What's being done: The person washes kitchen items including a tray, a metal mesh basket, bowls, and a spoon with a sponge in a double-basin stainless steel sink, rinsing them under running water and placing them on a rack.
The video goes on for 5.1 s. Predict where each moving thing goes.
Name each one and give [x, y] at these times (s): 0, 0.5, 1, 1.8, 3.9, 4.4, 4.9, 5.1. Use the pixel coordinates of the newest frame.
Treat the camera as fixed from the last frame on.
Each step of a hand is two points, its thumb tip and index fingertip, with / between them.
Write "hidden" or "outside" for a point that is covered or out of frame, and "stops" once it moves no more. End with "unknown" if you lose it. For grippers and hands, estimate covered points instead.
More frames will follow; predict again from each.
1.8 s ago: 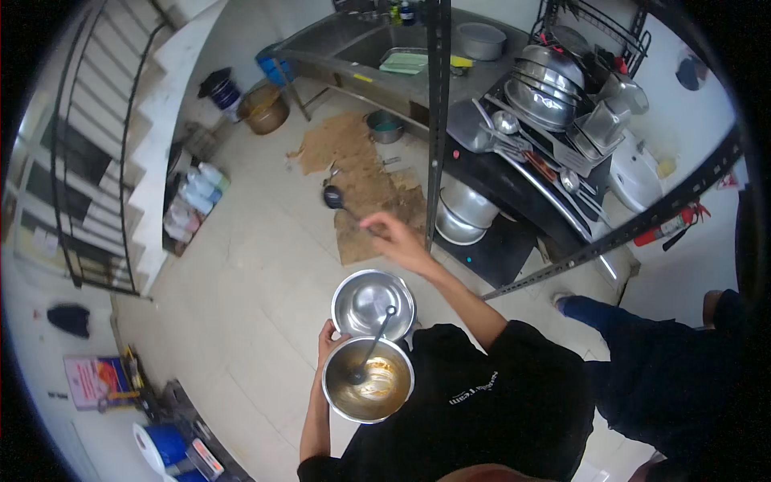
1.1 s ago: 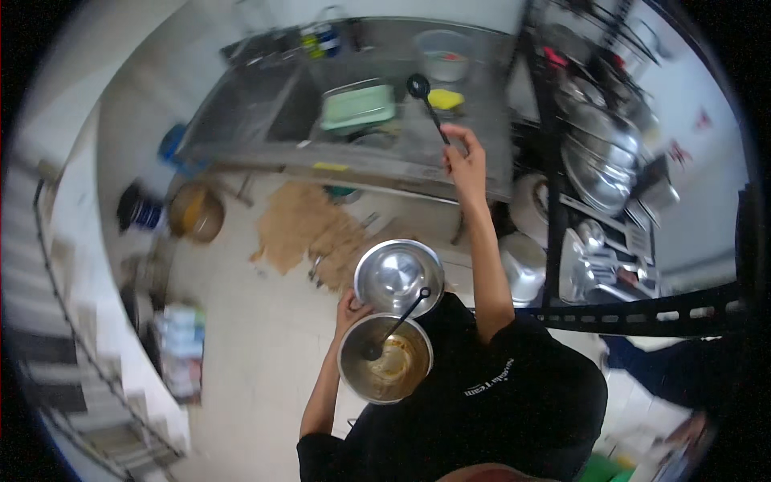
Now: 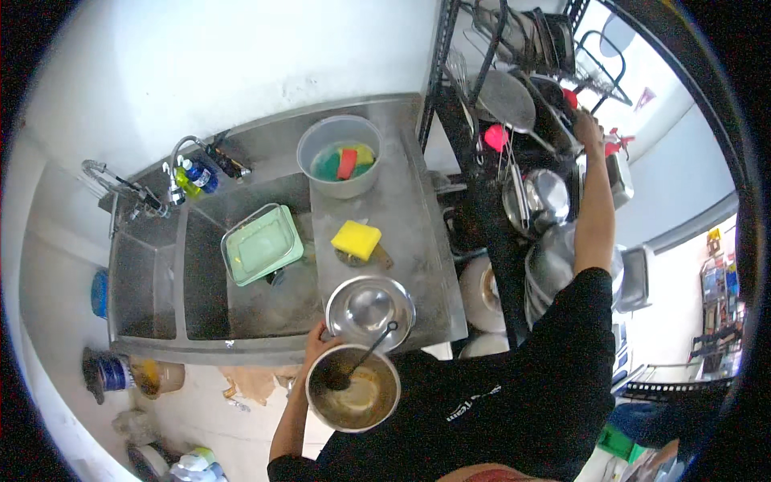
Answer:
shiny steel mixing bowl: [370, 312] [375, 293] [362, 295] [504, 159] [573, 259] stops
steel bowl with sauce residue: [353, 388] [340, 376] [329, 379] [321, 366] [339, 374] [323, 363] [291, 366] [251, 380]
black measuring spoon: [365, 355] [356, 345] [345, 349] [339, 337] [351, 341] [334, 333] [293, 337] [242, 350]
left hand: [342, 338]/[335, 325] [332, 323]/[330, 309] [320, 327]/[319, 313] [324, 314]/[331, 305] [330, 319]/[334, 311] [350, 301]/[354, 296] [267, 321]/[274, 314] [218, 341]/[228, 336]
right hand: [580, 119]/[577, 109] [446, 267]/[438, 252] [384, 352]/[376, 345] [567, 145]/[555, 137] [587, 163]/[588, 165] [558, 208]/[567, 191] [322, 357]/[325, 353] [279, 361]/[280, 358]

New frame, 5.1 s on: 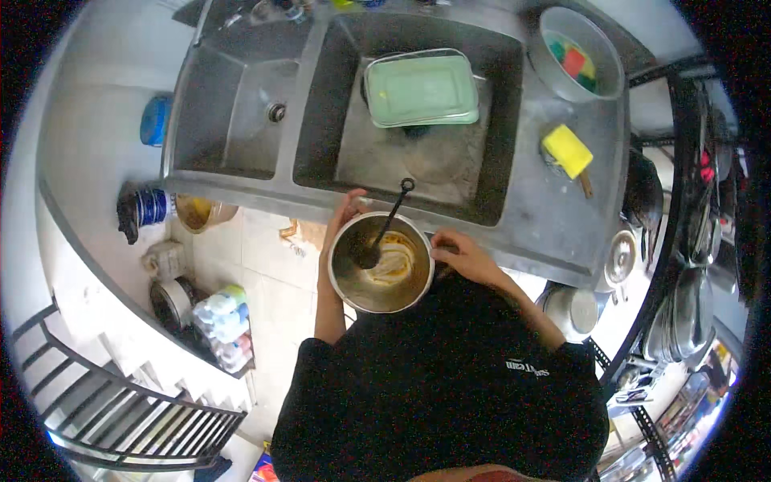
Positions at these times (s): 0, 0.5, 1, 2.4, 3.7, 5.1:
steel bowl with sauce residue: [381, 261] [393, 100] [406, 82] stops
black measuring spoon: [388, 224] [406, 75] [424, 63] stops
clear plastic bowl: hidden hidden hidden hidden [428, 181] [410, 101]
left hand: [351, 202]/[365, 196] [315, 120]/[325, 120] [328, 70]/[336, 71] [392, 6]/outside [387, 137]/[383, 152] [372, 85]/[376, 85]
right hand: [434, 252]/[434, 247] [439, 108]/[440, 109] [470, 79]/[479, 78] [410, 24]/[414, 22] [443, 157]/[459, 159] [401, 120]/[396, 108]

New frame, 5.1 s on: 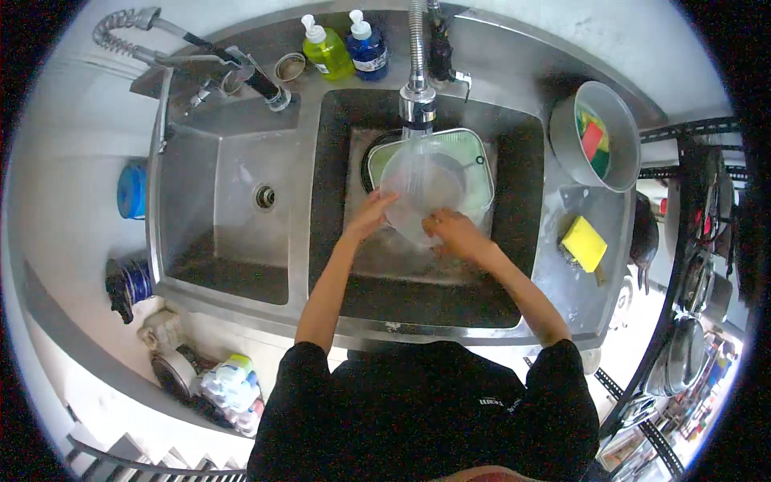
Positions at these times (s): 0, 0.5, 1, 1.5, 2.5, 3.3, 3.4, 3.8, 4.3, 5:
yellow sponge with steel scourer: [583, 243] [583, 243] [583, 243] [585, 241] [568, 245] [396, 130] [399, 122] [407, 124] [401, 142] [376, 66]
flexible chrome faucet spout: [417, 101] [417, 101] [417, 101] [443, 105] [432, 101] stops
left hand: [395, 196]/[395, 189] [387, 165]/[374, 151] [431, 115]/[441, 121] [437, 96]/[435, 82] [371, 159]/[376, 146] [316, 366]/[318, 352] [314, 363]/[316, 349] [370, 200]/[367, 176] [402, 121]/[412, 122] [342, 45]/[369, 49]
right hand: [436, 243]/[430, 231] [409, 157]/[408, 157] [434, 152]/[436, 144] [591, 239]/[615, 242] [561, 263]/[576, 231] [406, 142]/[395, 115] [406, 138]/[404, 106] [407, 140]/[413, 118] [401, 152]/[404, 137] [387, 2]/outside

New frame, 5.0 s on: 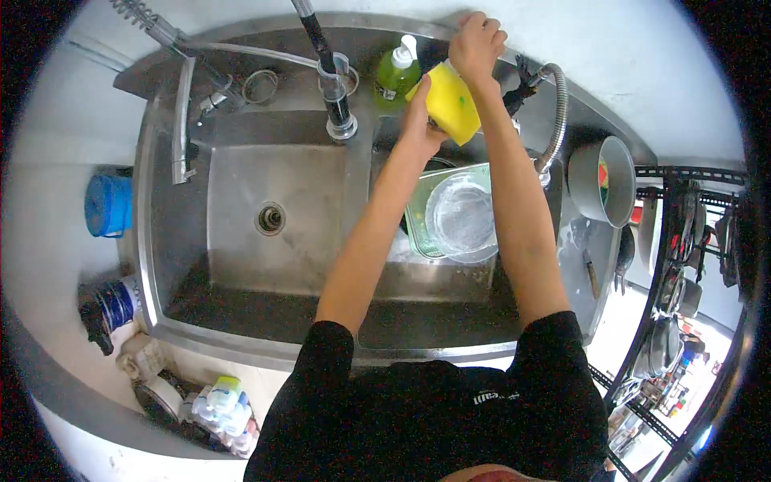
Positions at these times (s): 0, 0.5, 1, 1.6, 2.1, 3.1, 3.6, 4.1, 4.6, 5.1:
yellow sponge with steel scourer: [448, 102] [449, 108] [446, 106] [448, 103] [445, 101] [475, 223] [486, 203] [532, 203] [505, 210] [486, 219]
left hand: [424, 75]/[440, 81] [432, 81]/[439, 88] [427, 78]/[435, 84] [428, 77]/[435, 84] [426, 77]/[430, 82] [461, 189]/[463, 192] [479, 183]/[464, 168] [474, 176]/[467, 171] [496, 192]/[474, 162] [486, 222]/[466, 198]
right hand: [463, 33]/[471, 21] [466, 25]/[471, 18] [463, 24]/[465, 19] [464, 25]/[461, 21] [452, 23]/[447, 22] [502, 217]/[490, 211] [473, 191]/[482, 177] [525, 196]/[522, 184] [496, 187]/[488, 177] [500, 127]/[491, 142]

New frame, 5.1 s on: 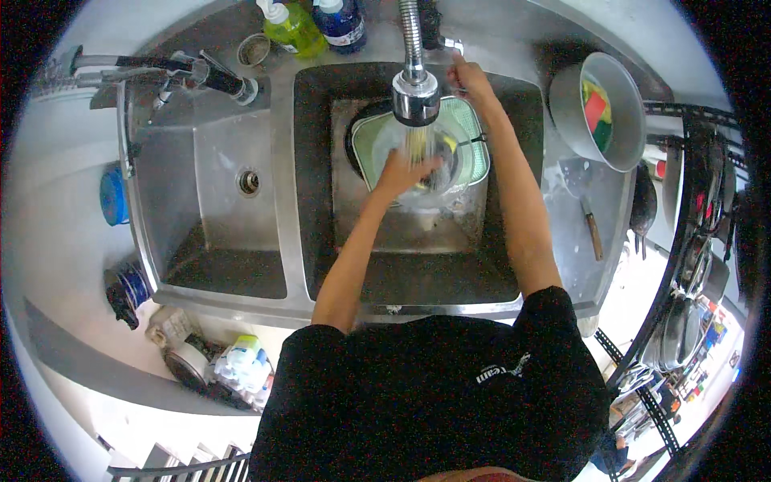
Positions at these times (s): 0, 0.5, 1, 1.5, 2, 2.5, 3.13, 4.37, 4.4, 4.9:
black measuring spoon: [466, 142] [466, 142] [466, 142] [466, 142] [466, 142] [466, 142] [466, 142] [448, 135] [446, 134] [396, 171]
clear plastic bowl: [416, 161] [416, 161] [416, 161] [408, 163] [422, 168] [400, 227] [428, 235] [450, 221] stops
yellow sponge with steel scourer: [428, 159] [445, 190] [454, 186] [466, 168] [403, 174] [415, 196] [402, 250] [448, 243] [450, 241] [468, 227]
left hand: [438, 163]/[417, 138] [451, 202]/[431, 173] [453, 181]/[427, 158] [373, 179]/[358, 172] [387, 201]/[379, 176] [356, 245]/[356, 218] [382, 263]/[383, 232] [443, 167]/[445, 160] [444, 164]/[448, 158] [387, 154]/[382, 137]
right hand: [451, 53]/[447, 74] [473, 37]/[471, 48] [450, 192]/[452, 169] [458, 171]/[470, 154] [391, 186]/[418, 154] [406, 210]/[425, 185] [403, 251]/[400, 233] [458, 241]/[450, 228] [461, 241]/[452, 227] [466, 242]/[476, 214]

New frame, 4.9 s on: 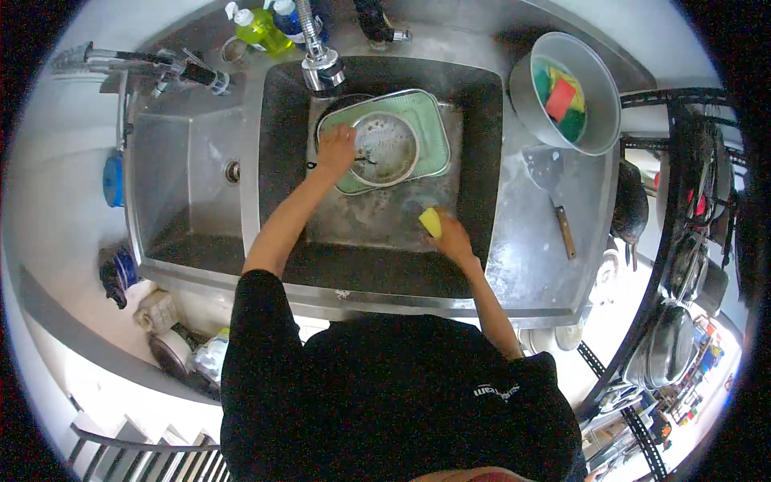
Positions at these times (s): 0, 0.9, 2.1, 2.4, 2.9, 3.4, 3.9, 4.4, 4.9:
steel bowl with sauce residue: [383, 149] [370, 217] [349, 224] stops
black measuring spoon: [353, 160] [355, 221] [341, 228] [335, 225] stops
yellow sponge with steel scourer: [430, 222] [455, 228] [438, 219] [442, 220] [427, 182] [426, 223] [390, 212] [372, 175] [363, 182]
metal mesh basket: [384, 140] [384, 140] [384, 140] [383, 147] [371, 175] [305, 224] [284, 237] [284, 174] [281, 167]
left hand: [352, 147]/[349, 131] [331, 215]/[331, 201] [321, 218]/[316, 218] [341, 173]/[331, 168] [341, 194]/[323, 179] [300, 241]/[305, 232] [304, 274]/[308, 277] [296, 236]/[304, 230] [277, 233]/[292, 223]
right hand: [428, 237]/[439, 208] [439, 240]/[459, 216] [435, 213]/[436, 207] [446, 210]/[446, 204] [441, 171]/[435, 163] [449, 202]/[424, 200] [381, 228]/[374, 205] [364, 182]/[359, 171] [355, 176]/[353, 168]

